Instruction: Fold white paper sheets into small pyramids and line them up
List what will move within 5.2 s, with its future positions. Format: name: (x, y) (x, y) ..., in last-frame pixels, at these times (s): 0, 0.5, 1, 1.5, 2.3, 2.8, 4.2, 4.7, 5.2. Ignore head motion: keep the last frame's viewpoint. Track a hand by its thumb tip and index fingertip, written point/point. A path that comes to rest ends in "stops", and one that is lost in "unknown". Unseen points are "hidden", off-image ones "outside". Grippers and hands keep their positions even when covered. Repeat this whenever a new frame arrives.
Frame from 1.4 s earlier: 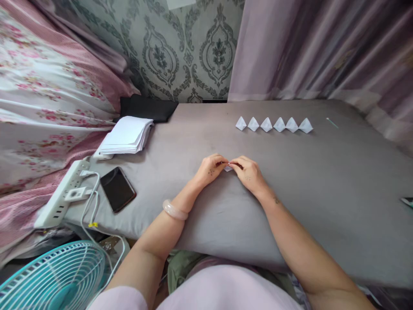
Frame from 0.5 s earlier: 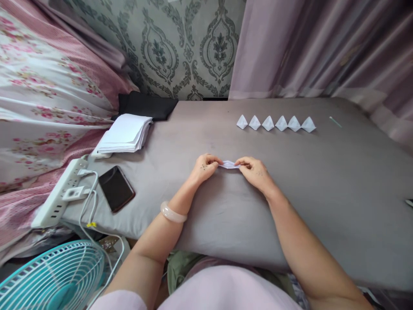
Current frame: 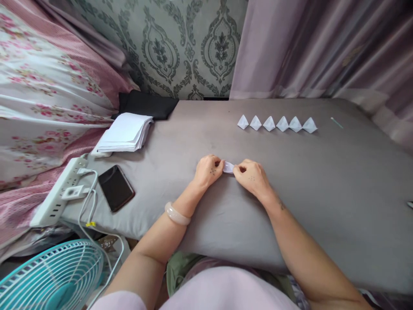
small white paper pyramid: (228, 167) (227, 167) (228, 172) (231, 170) (225, 162) (229, 161) (216, 161) (211, 163) (212, 151)
left hand: (223, 162)/(222, 166) (219, 163)/(228, 159) (225, 165)/(232, 155) (229, 165)/(233, 164) (219, 156)/(222, 152) (221, 164)/(228, 159) (216, 153)/(219, 155) (205, 147)/(209, 154) unknown
right hand: (237, 167)/(234, 174) (231, 173)/(231, 167) (232, 167)/(227, 169) (234, 165)/(228, 164) (225, 166)/(224, 166) (236, 165)/(231, 163) (222, 172)/(217, 170) (211, 177)/(208, 173) (218, 159)/(215, 161)

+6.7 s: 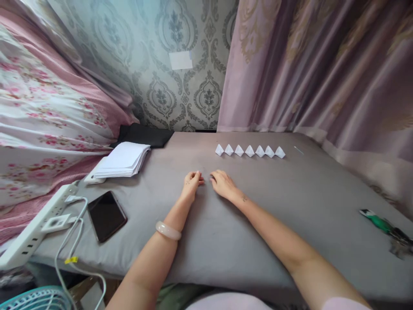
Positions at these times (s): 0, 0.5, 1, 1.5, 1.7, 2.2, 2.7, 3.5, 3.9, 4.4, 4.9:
white paper sheet: hidden hidden (119, 157) (127, 155) (126, 155) (125, 155) (140, 153) (205, 184) (207, 188) (211, 182) (211, 180)
left hand: (200, 171)/(201, 175) (203, 174)/(200, 176) (140, 160)/(139, 157) (113, 165)/(110, 161) (119, 163)/(114, 159) (131, 164)/(127, 160) (151, 158)/(154, 159) (221, 182)/(221, 189) (191, 173)/(194, 178) (190, 195)/(199, 193) (198, 187)/(193, 194)
right hand: (211, 179)/(210, 177) (210, 194)/(206, 190) (210, 194)/(206, 190) (211, 193)/(207, 189) (210, 193)/(206, 189) (210, 192)/(206, 188) (210, 192)/(206, 188) (227, 194)/(217, 189) (231, 197)/(217, 189) (225, 187)/(228, 194) (225, 186)/(231, 192)

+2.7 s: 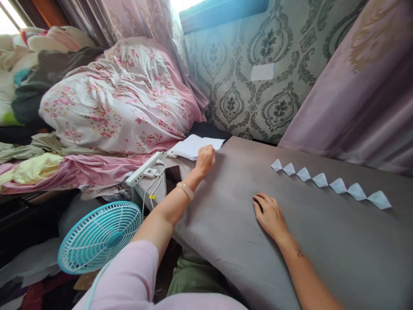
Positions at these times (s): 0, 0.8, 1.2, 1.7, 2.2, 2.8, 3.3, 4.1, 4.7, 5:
white paper sheet: (208, 145) (256, 192) (255, 196) (262, 193) (261, 191) (260, 194) (261, 193) (260, 194) (262, 193) (269, 182)
left hand: (214, 152)/(215, 153) (275, 197)/(270, 205) (243, 176)/(244, 182) (236, 195)/(245, 198) (244, 192)/(237, 196) (241, 195)/(239, 191) (254, 200)/(257, 192) (237, 195)/(247, 192) (261, 205)/(265, 197) (259, 180)/(260, 182)
right hand: (256, 202)/(252, 197) (275, 214)/(264, 203) (279, 220)/(264, 203) (275, 205)/(277, 214) (275, 205)/(281, 215) (278, 210)/(282, 213) (258, 211)/(256, 199) (277, 218)/(270, 219) (280, 207)/(272, 208) (300, 192)/(298, 186)

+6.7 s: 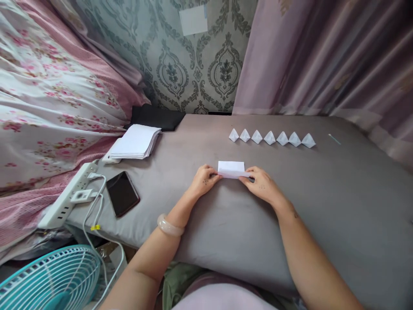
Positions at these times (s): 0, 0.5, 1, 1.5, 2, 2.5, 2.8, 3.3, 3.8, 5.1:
left hand: (220, 176)/(219, 176) (219, 171)/(217, 175) (219, 172)/(217, 176) (219, 172)/(218, 171) (222, 177)/(228, 169) (219, 177)/(227, 168) (219, 176)/(226, 166) (220, 174)/(224, 166) (223, 179)/(219, 166) (216, 181)/(220, 177)
right hand: (241, 178)/(241, 180) (240, 172)/(246, 179) (239, 172)/(245, 178) (238, 173)/(246, 178) (238, 173)/(245, 177) (237, 174)/(233, 165) (219, 183)/(224, 167) (222, 189)/(223, 174) (244, 179)/(243, 177) (237, 180)/(233, 177)

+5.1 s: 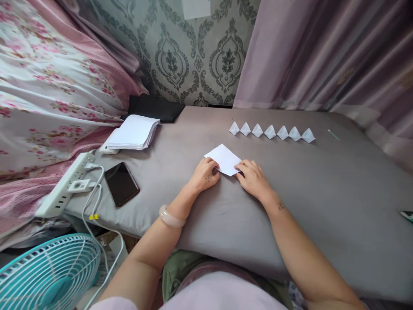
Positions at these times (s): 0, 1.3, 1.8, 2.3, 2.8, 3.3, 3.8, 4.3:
left hand: (216, 173)/(220, 170) (217, 166)/(217, 168) (217, 166)/(216, 169) (216, 167)/(212, 166) (206, 164)/(211, 162) (224, 165)/(231, 164) (220, 167)/(231, 163) (222, 168)/(231, 163)
right hand: (237, 173)/(233, 170) (237, 164)/(238, 168) (236, 165)/(239, 169) (235, 165)/(240, 168) (236, 165)/(240, 168) (236, 164)/(240, 168) (242, 167)/(242, 166) (225, 177)/(224, 171)

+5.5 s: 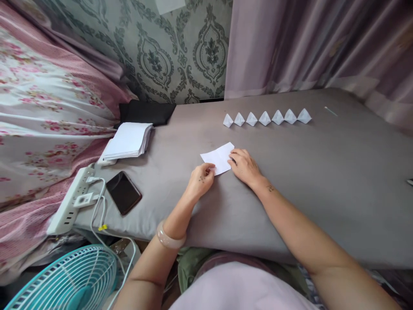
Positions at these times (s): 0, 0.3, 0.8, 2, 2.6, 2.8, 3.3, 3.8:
left hand: (212, 173)/(214, 166) (210, 175)/(217, 169) (225, 167)/(224, 169) (222, 163)/(217, 160) (216, 159)/(213, 160) (216, 157)/(213, 160) (216, 157)/(213, 162) (224, 166)/(220, 162)
right hand: (229, 160)/(226, 160) (229, 162)/(223, 165) (238, 168)/(226, 168) (241, 170)/(226, 170) (236, 167)/(228, 172) (235, 167)/(229, 172) (236, 166)/(227, 172) (235, 165)/(219, 161)

